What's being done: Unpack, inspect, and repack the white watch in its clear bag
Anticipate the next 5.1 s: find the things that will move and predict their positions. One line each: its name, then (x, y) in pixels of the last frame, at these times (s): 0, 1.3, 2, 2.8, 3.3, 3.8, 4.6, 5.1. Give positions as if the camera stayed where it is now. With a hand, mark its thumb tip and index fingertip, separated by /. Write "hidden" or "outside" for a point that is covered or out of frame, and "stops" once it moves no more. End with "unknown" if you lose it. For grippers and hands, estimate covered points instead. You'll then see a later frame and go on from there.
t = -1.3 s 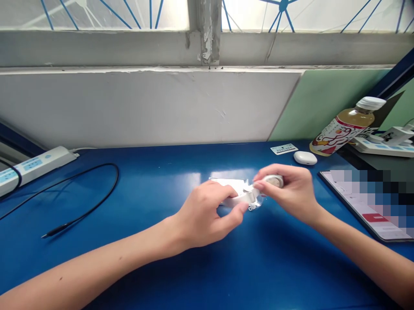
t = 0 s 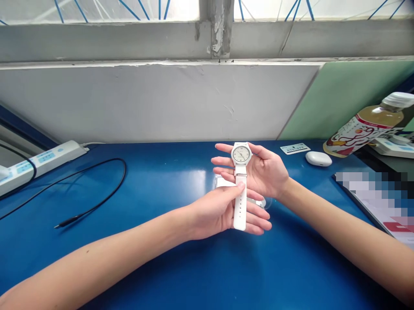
white wristwatch: (241, 164) (244, 167) (257, 148) (243, 173) (242, 174) (247, 169) (257, 180) (271, 183)
clear plastic bag with white card and tag: (232, 187) (232, 187) (232, 187) (232, 187) (232, 187) (232, 187) (245, 193) (242, 191)
left hand: (247, 181)/(262, 200) (254, 191)/(261, 195) (231, 165)/(267, 189) (257, 183)/(261, 193) (252, 181)/(259, 201) (242, 183)/(246, 184) (245, 206)/(246, 170) (240, 202)/(240, 175)
right hand: (245, 142)/(218, 146) (237, 145)/(223, 155) (262, 124)/(250, 127) (236, 144)/(225, 155) (243, 138)/(223, 146) (269, 170)/(259, 154) (273, 184)/(266, 179) (282, 177)/(275, 181)

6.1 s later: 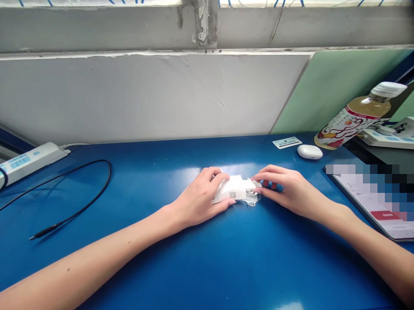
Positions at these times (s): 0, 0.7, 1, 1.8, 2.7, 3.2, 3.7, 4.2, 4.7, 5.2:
white wristwatch: (249, 189) (246, 191) (243, 190) hidden hidden hidden hidden hidden hidden (253, 178)
clear plastic bag with white card and tag: (233, 189) (231, 189) (231, 190) (232, 189) (232, 190) (232, 189) (233, 189) (234, 189) (239, 192) (250, 180)
right hand: (257, 190)/(251, 185) (254, 202)/(243, 176) (254, 214)/(246, 170) (252, 201)/(240, 186) (252, 199)/(239, 189) (248, 198)/(237, 191) (256, 191)/(241, 186) (255, 190)/(239, 183) (256, 185)/(249, 183) (266, 166)/(264, 169)

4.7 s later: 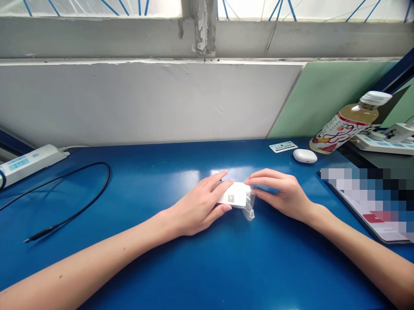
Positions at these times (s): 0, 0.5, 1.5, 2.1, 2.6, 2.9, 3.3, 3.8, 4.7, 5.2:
white wristwatch: hidden (249, 182) (245, 200) (244, 199) (243, 198) (242, 197) (241, 197) (241, 196) stops
clear plastic bag with white card and tag: (235, 195) (246, 184) (244, 206) (243, 206) (242, 204) (241, 204) (240, 203) (240, 201) stops
left hand: (230, 206)/(234, 184) (227, 201)/(232, 180) (223, 199)/(229, 186) (215, 186)/(222, 182) (216, 188)/(217, 185) (218, 190)/(217, 187) (219, 189)/(217, 188) (230, 206)/(228, 175) (235, 225)/(227, 181) (234, 224)/(226, 179)
right hand: (253, 189)/(246, 186) (262, 170)/(260, 173) (251, 189)/(246, 181) (245, 205)/(237, 185) (245, 205)/(236, 184) (244, 205)/(236, 183) (250, 215)/(241, 177) (250, 215)/(239, 176) (251, 220)/(241, 175) (250, 219)/(241, 175)

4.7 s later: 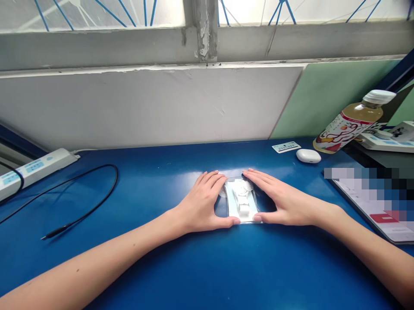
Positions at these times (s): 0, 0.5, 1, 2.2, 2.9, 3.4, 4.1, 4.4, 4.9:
clear plastic bag with white card and tag: (242, 201) (242, 200) (241, 200) (237, 197) (233, 188) (235, 191) (237, 193) (237, 195) (239, 185)
left hand: (239, 224)/(231, 181) (238, 223)/(229, 179) (238, 221)/(230, 179) (239, 216)/(233, 182) (229, 208)/(226, 175) (228, 210)/(225, 178) (229, 216)/(224, 180) (228, 216)/(227, 183) (228, 209)/(228, 177)
right hand: (255, 220)/(244, 175) (254, 218)/(244, 175) (254, 218)/(244, 176) (255, 207)/(246, 181) (254, 201)/(244, 171) (254, 206)/(248, 178) (257, 209)/(247, 179) (258, 210)/(244, 180) (258, 186)/(251, 181)

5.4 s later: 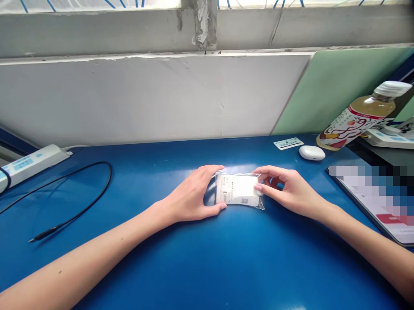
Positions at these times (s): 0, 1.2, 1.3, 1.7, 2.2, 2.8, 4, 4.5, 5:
clear plastic bag with white card and tag: (239, 189) (237, 196) (237, 197) (237, 195) (238, 196) (235, 191) (229, 192) stops
left hand: (223, 206)/(226, 169) (224, 216)/(228, 186) (224, 216)/(227, 188) (225, 216)/(229, 189) (225, 215)/(228, 189) (221, 208)/(223, 181) (227, 204)/(228, 179) stops
right hand: (254, 186)/(251, 176) (251, 198)/(239, 177) (254, 195)/(239, 176) (258, 195)/(237, 180) (260, 193)/(239, 179) (265, 186)/(250, 184) (245, 199)/(239, 186) (253, 193)/(246, 186) (255, 199)/(245, 181)

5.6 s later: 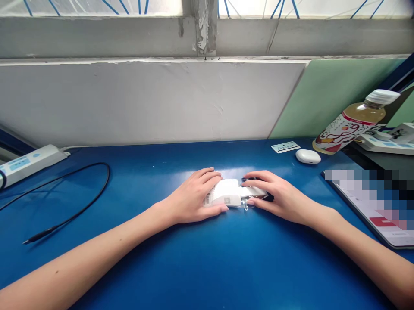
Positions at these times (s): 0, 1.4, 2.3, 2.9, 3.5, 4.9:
white wristwatch: (252, 191) (269, 160) (249, 156) (227, 162) (226, 164) (244, 152)
clear plastic bag with white card and tag: (225, 194) (229, 200) (216, 192) stops
left hand: (226, 210)/(227, 183) (221, 211)/(231, 183) (242, 190)/(255, 207) (241, 182)/(252, 201) (239, 179)/(247, 197) (239, 184)/(240, 175)
right hand: (251, 201)/(242, 188) (279, 161)/(268, 154) (222, 163)/(238, 156) (227, 139)/(205, 147) (230, 142)/(209, 148) (248, 131)/(236, 133)

